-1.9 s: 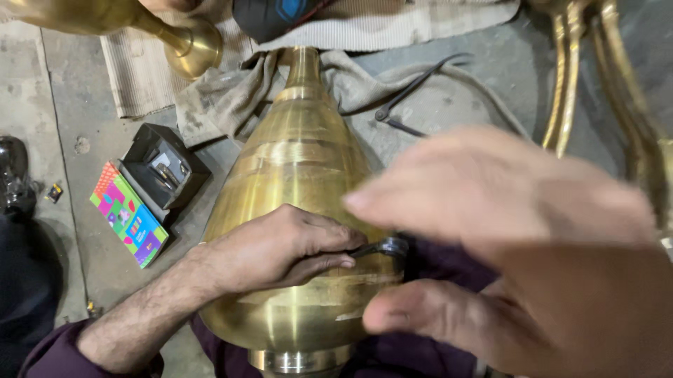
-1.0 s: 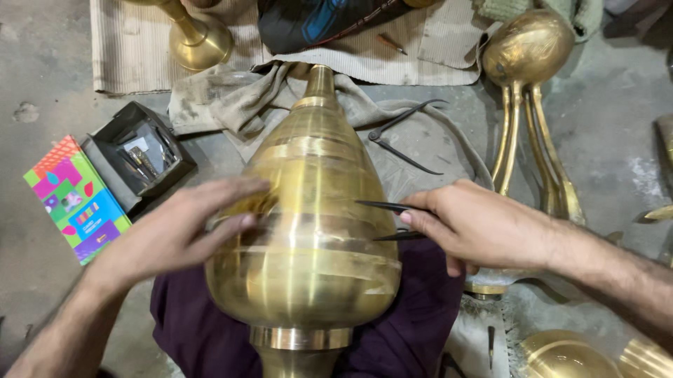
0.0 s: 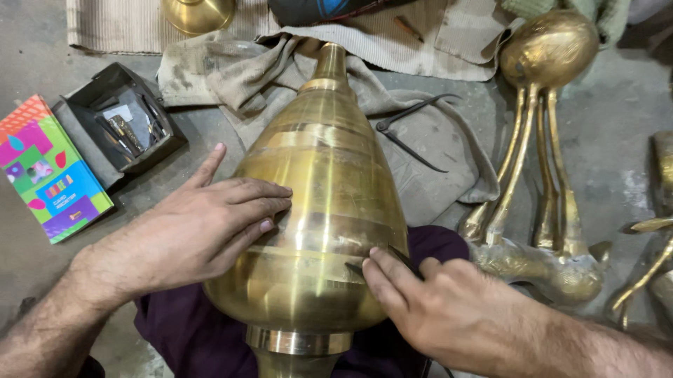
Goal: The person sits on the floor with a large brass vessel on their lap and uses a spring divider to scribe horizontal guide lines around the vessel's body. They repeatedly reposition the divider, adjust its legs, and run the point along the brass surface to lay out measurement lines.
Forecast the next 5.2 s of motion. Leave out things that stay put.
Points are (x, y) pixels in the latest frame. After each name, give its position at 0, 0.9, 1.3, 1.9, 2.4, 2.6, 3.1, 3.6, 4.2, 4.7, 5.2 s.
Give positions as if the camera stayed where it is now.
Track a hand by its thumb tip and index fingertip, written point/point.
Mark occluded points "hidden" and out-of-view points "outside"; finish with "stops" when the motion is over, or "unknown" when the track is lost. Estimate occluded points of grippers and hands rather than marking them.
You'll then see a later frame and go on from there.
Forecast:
large brass vessel: (310, 215) (324, 223) (328, 222) (331, 213) (327, 212) (323, 209) (318, 200) (318, 200) (315, 215) (316, 220) (314, 220)
black straight-legged divider: (389, 262) (422, 264) (396, 305) (407, 230) (392, 223) (386, 220) (368, 213) (405, 226) (428, 249) (428, 253) (424, 260)
left hand: (271, 231)/(289, 200) (411, 267)/(414, 254) (399, 264)/(394, 254) (396, 253)/(389, 237) (372, 251)/(368, 234) (370, 260)/(367, 253) (387, 256)/(387, 244) (392, 244)/(389, 236) (386, 260)/(401, 242) (402, 263)/(397, 245) (404, 273)/(411, 257)
right hand: (432, 314)/(378, 261) (450, 316)/(416, 286) (413, 308)/(418, 295) (431, 229)/(408, 193) (345, 211)/(366, 192) (357, 232)/(366, 204) (396, 238)/(397, 224) (416, 207)/(393, 192) (443, 263)/(431, 237) (426, 278)/(423, 229) (453, 315)/(451, 300)

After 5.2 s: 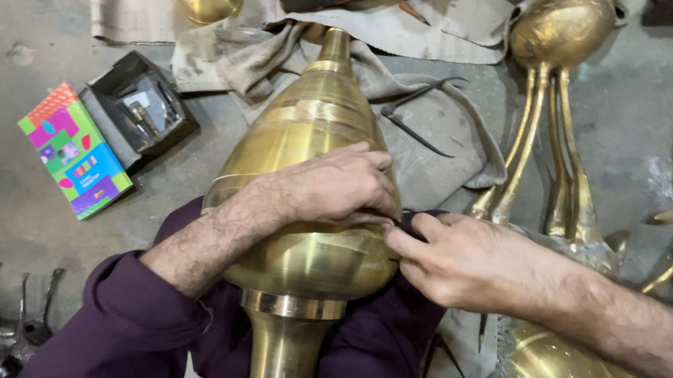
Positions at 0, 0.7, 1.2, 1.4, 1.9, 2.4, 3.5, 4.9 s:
large brass vessel: (305, 189) (312, 197) (289, 206) (285, 203) (296, 196) (303, 192) (308, 178) (309, 170)
black straight-legged divider: (408, 225) (452, 185) (407, 241) (406, 244) (417, 239) (485, 212) (381, 151) (377, 170)
left hand: (386, 236)/(395, 222) (281, 334)/(311, 321) (288, 348)/(314, 335) (286, 345)/(311, 333) (279, 318)/(297, 310) (244, 319)/(258, 310) (346, 188)/(362, 171) (348, 197)/(364, 182)
right hand: (436, 279)/(433, 263) (447, 168)/(438, 182) (445, 219)/(418, 213) (444, 216)/(418, 212) (448, 212)/(429, 205) (489, 233)/(484, 206) (379, 155)/(374, 126) (373, 181)/(373, 152)

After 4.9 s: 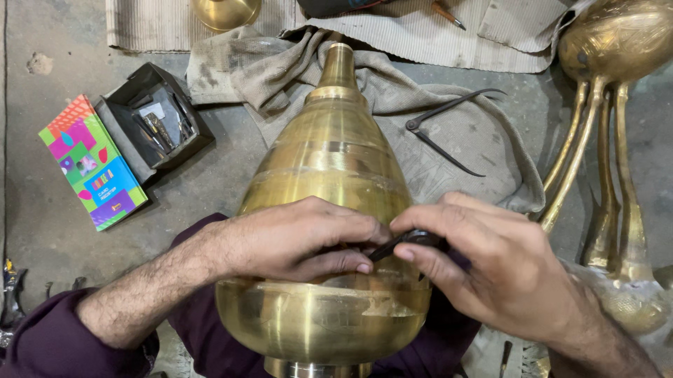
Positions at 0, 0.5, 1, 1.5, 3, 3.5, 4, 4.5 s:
large brass vessel: (326, 220) (338, 224) (345, 228) (341, 252) (312, 250) (298, 245) (296, 237) (297, 226)
black straight-legged divider: (405, 244) (409, 253) (406, 284) (384, 318) hidden (351, 233) (301, 286) (360, 211)
left hand: (370, 274)/(388, 252) (374, 283)/(397, 251) (350, 303)/(390, 265) (339, 317)/(383, 295) (320, 305)/(345, 295) (271, 167)/(285, 141) (194, 248)/(193, 226) (234, 307)/(228, 281)
right hand: (399, 258)/(400, 224) (410, 271)/(419, 229) (424, 292)/(440, 265) (398, 359)/(418, 333) (354, 319)/(361, 310) (338, 231)/(352, 186) (312, 303)/(325, 274) (342, 222)/(354, 191)

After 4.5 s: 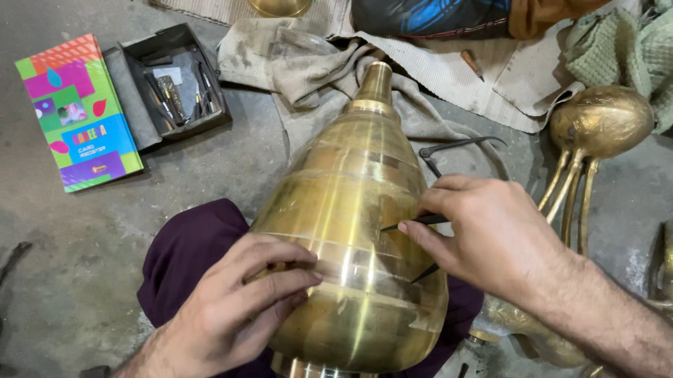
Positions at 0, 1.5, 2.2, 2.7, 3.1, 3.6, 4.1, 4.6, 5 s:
large brass vessel: (352, 231) (381, 264) (371, 307) (379, 301) (379, 289) (393, 261) (452, 272) (489, 272) (462, 260)
black straight-legged divider: (423, 229) hidden hidden hidden hidden (359, 300) (434, 302) (512, 303) (520, 298)
left hand: (299, 303)/(312, 276) (398, 324)/(420, 298) (382, 302)/(394, 292) (380, 315)/(408, 295) (363, 317)/(379, 298) (370, 279)/(396, 248) (382, 223)/(411, 206) (483, 296)/(481, 279) (501, 303)/(497, 277)
right hand: (405, 235)/(416, 208) (442, 304)/(463, 316) (397, 338)/(432, 269) (451, 351)/(443, 343) (381, 354)/(378, 331) (397, 302)/(383, 268) (411, 298)/(412, 278) (552, 333)/(546, 308) (533, 315)/(537, 280)

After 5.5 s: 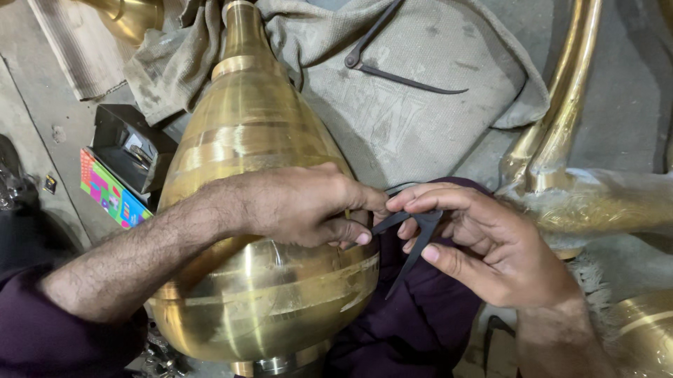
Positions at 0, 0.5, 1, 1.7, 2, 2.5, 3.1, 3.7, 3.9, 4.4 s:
large brass vessel: (263, 210) (264, 211) (253, 216) (234, 227) (226, 228) (216, 228) (222, 221) (243, 215) (247, 212) (252, 207)
black straight-legged divider: (415, 231) (414, 234) (351, 255) (312, 263) (315, 261) (350, 296) (330, 213) (357, 206) (349, 207) (373, 192)
left hand: (367, 252)/(387, 220) (367, 248)/(385, 232) (353, 256)/(374, 247) (339, 259)/(367, 246) (339, 257)/(363, 248) (345, 260)/(369, 252) (318, 170)/(347, 170) (321, 278)/(313, 257) (347, 267)/(326, 237) (338, 253)/(338, 241)
right hand: (427, 249)/(412, 207) (425, 253)/(409, 210) (365, 261)/(364, 239) (327, 281)/(323, 256) (330, 277)/(325, 252) (363, 313)/(346, 279) (319, 236)/(325, 216) (344, 196)/(346, 170) (328, 209)/(324, 192) (360, 190)/(357, 174)

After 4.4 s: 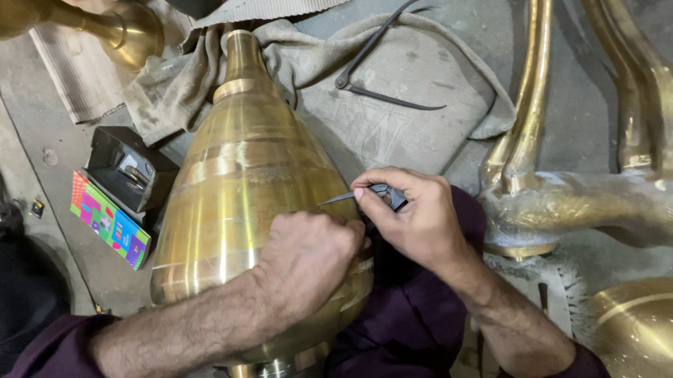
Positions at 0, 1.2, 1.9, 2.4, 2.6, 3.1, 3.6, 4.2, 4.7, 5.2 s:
large brass vessel: (258, 215) (257, 231) (255, 234) (244, 244) (248, 238) (248, 229) (189, 261) (254, 239) (221, 253) (134, 282)
black straight-legged divider: (370, 195) (394, 256) (389, 278) (360, 304) (367, 317) (345, 312) (355, 197) (421, 225) (404, 220) (199, 265)
left hand: (341, 253)/(340, 242) (331, 266)/(328, 261) (330, 258)/(324, 261) (341, 280)/(339, 260) (345, 280)/(348, 264) (336, 275)/(336, 260) (108, 227)/(108, 170) outside/(306, 359) outside/(294, 360) outside
right hand: (359, 193)/(356, 180) (402, 260)/(385, 227) (386, 302)/(382, 254) (329, 328)/(331, 250) (366, 345)/(348, 311) (341, 340)/(352, 303) (340, 208)/(363, 198) (417, 220)/(428, 191) (390, 212)/(400, 179) (198, 265)/(181, 216)

